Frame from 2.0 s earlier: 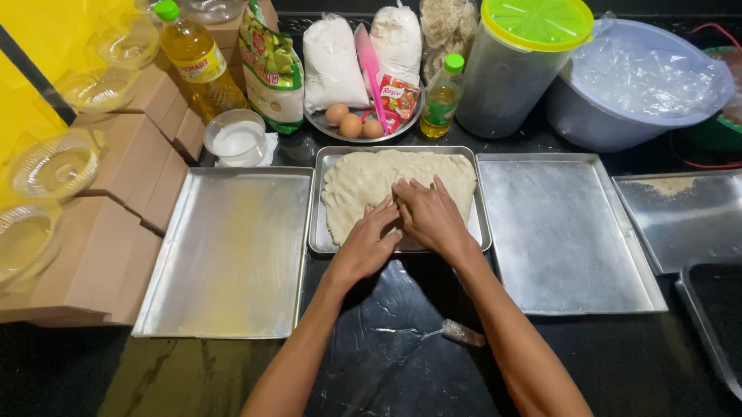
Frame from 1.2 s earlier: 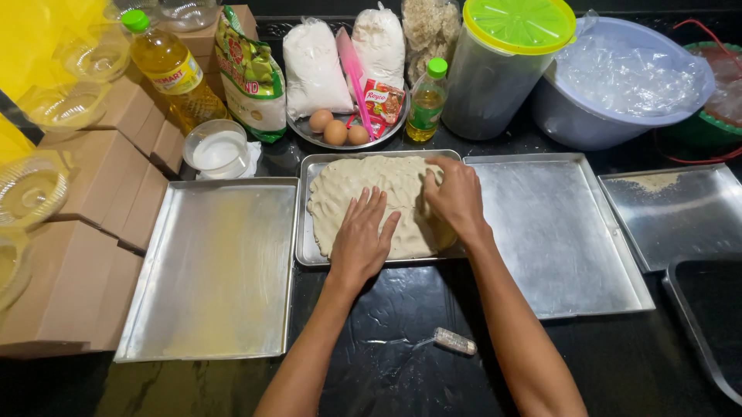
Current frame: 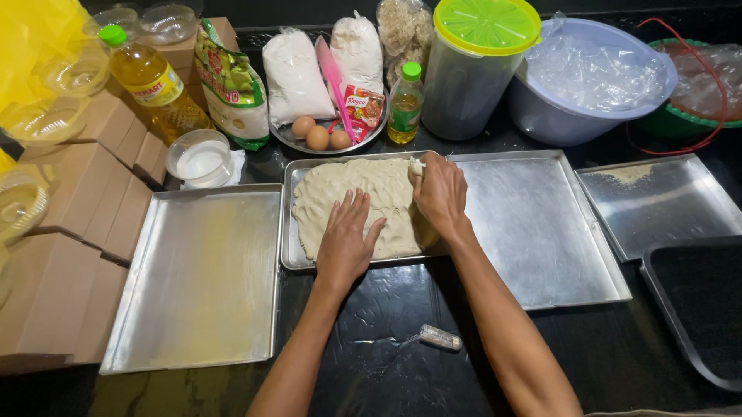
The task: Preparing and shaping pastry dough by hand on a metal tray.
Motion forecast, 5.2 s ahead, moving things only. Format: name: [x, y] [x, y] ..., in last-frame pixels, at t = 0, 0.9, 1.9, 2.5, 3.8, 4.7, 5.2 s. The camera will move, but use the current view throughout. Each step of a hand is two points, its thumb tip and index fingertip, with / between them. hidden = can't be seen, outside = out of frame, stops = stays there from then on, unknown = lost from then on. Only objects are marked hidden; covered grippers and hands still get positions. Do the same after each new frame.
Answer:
hand-sized dough ball: [420, 171] [418, 186] [420, 190] [419, 193] [373, 242] [381, 236] [370, 233]
small ragged dough scrap: hidden hidden hidden hidden [410, 225] [431, 210] [431, 210]
left hand: [384, 220]/[365, 193] [404, 205]/[416, 163] [413, 193]/[394, 138] [410, 194]/[415, 154] [391, 227]/[404, 244] [394, 231]/[391, 213] [387, 211]/[396, 215]
right hand: [418, 174]/[425, 165] [423, 190]/[420, 178] [414, 192]/[423, 184] [431, 191]/[425, 181] [409, 207]/[401, 201] [409, 220]/[405, 208] [411, 216]/[404, 206]

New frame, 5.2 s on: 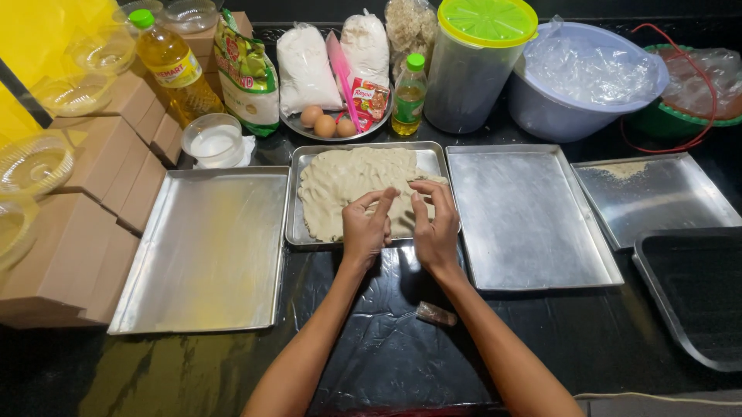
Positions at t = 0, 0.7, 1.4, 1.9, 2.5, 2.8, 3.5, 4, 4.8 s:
left hand: [392, 192]/[401, 197] [351, 176]/[388, 185] [343, 178]/[376, 173] [383, 188]/[402, 191] [351, 180]/[364, 223] [368, 184]/[388, 201] [344, 182]/[371, 223] [396, 199]/[403, 193] [359, 186]/[369, 226]
right hand: [415, 194]/[409, 186] [390, 195]/[386, 200] [371, 206]/[368, 190] [393, 207]/[401, 168] [399, 208]/[397, 179] [405, 205]/[402, 176] [403, 204]/[396, 183] [409, 201]/[404, 181] [399, 209]/[396, 185]

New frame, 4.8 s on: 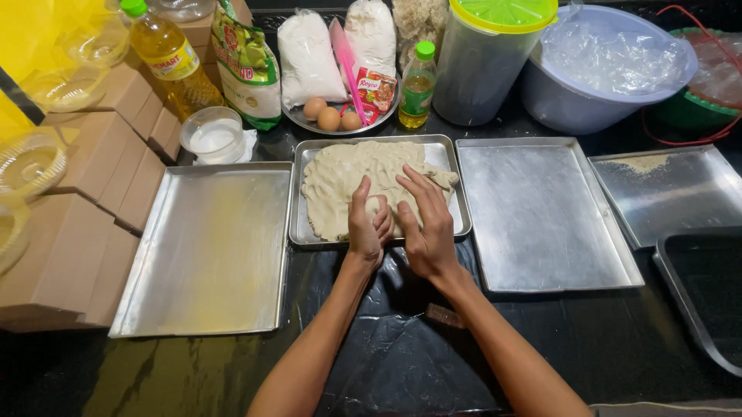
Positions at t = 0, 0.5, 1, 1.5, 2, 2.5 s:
left hand: [361, 179]/[372, 220] [347, 180]/[418, 188] [348, 179]/[391, 168] [376, 195]/[434, 199] [414, 209]/[432, 201] [383, 188]/[393, 191]
right hand: [403, 204]/[400, 178] [392, 206]/[390, 200] [387, 199]/[386, 193] [402, 206]/[402, 165] [421, 198]/[417, 180] [397, 195]/[397, 187]

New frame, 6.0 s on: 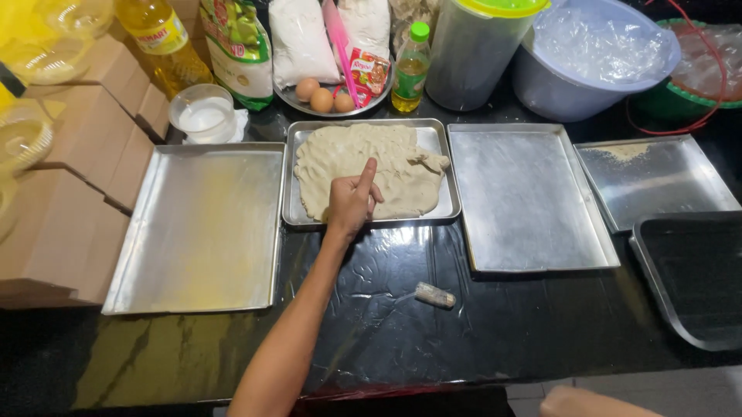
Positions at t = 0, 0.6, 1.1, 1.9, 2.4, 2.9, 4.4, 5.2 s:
hand-sized dough ball: hidden hidden hidden hidden [357, 196] [356, 177] [352, 185] [352, 190]
left hand: [373, 163]/[379, 196] [352, 156]/[373, 173] [333, 147]/[355, 147] [375, 161]/[382, 153] [336, 151]/[366, 188] [370, 166]/[368, 165] [366, 175]/[365, 156] [341, 160]/[357, 183]

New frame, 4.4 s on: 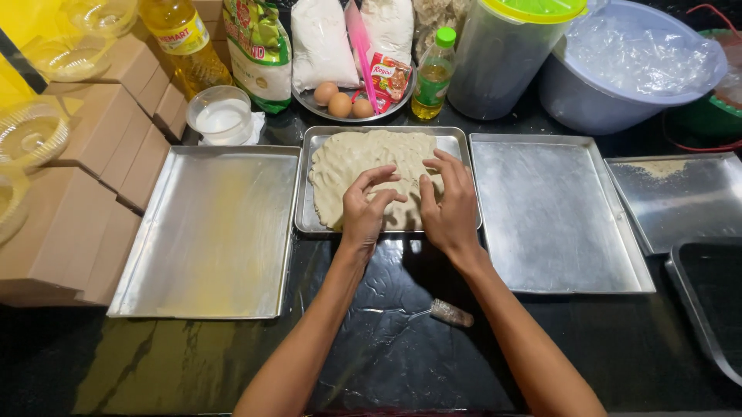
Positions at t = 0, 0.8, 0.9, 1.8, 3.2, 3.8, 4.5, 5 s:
hand-sized dough ball: [379, 198] [379, 204] [379, 204] [396, 210] [397, 212] hidden hidden hidden
left hand: [394, 188]/[393, 168] [370, 173]/[385, 197] [368, 174]/[386, 196] [400, 189]/[388, 163] [391, 182]/[402, 209] [380, 178]/[421, 213] [348, 170]/[409, 175] [379, 183]/[446, 187]
right hand: [425, 178]/[426, 164] [418, 189]/[440, 164] [416, 190]/[438, 167] [391, 236]/[390, 175] [401, 226]/[396, 168] [395, 208]/[394, 181] [399, 194]/[391, 180] [396, 206]/[402, 158]

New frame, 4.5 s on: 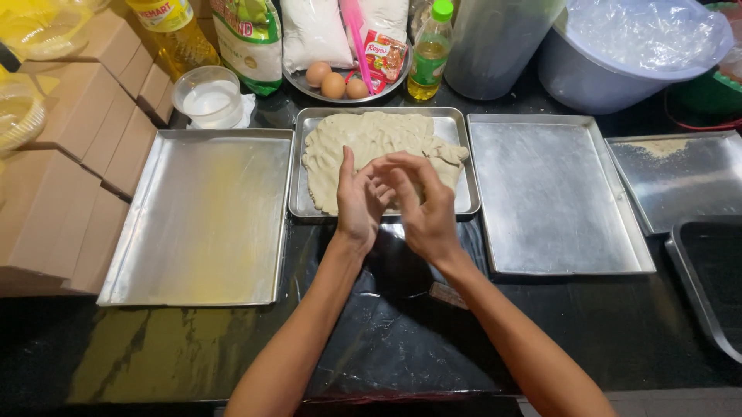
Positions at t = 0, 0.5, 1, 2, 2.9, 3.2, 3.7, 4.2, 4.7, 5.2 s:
hand-sized dough ball: hidden hidden [397, 194] [383, 190] [382, 190] [382, 178] [384, 181] [380, 184] [377, 183] hidden
left hand: [341, 150]/[404, 155] [373, 162]/[442, 167] [417, 183]/[428, 169] [368, 165]/[398, 173] [374, 156]/[387, 198] [398, 161]/[401, 163] [400, 171]/[399, 171] [397, 171]/[396, 175] [397, 173]/[395, 173] [393, 167]/[401, 200]
right hand: [394, 173]/[386, 159] [390, 184]/[396, 135] [421, 173]/[419, 152] [416, 172]/[410, 164] [412, 175]/[405, 164] [415, 172]/[410, 161] [423, 170]/[421, 155] [426, 168]/[426, 154] [426, 165]/[425, 152] [409, 171]/[408, 158]

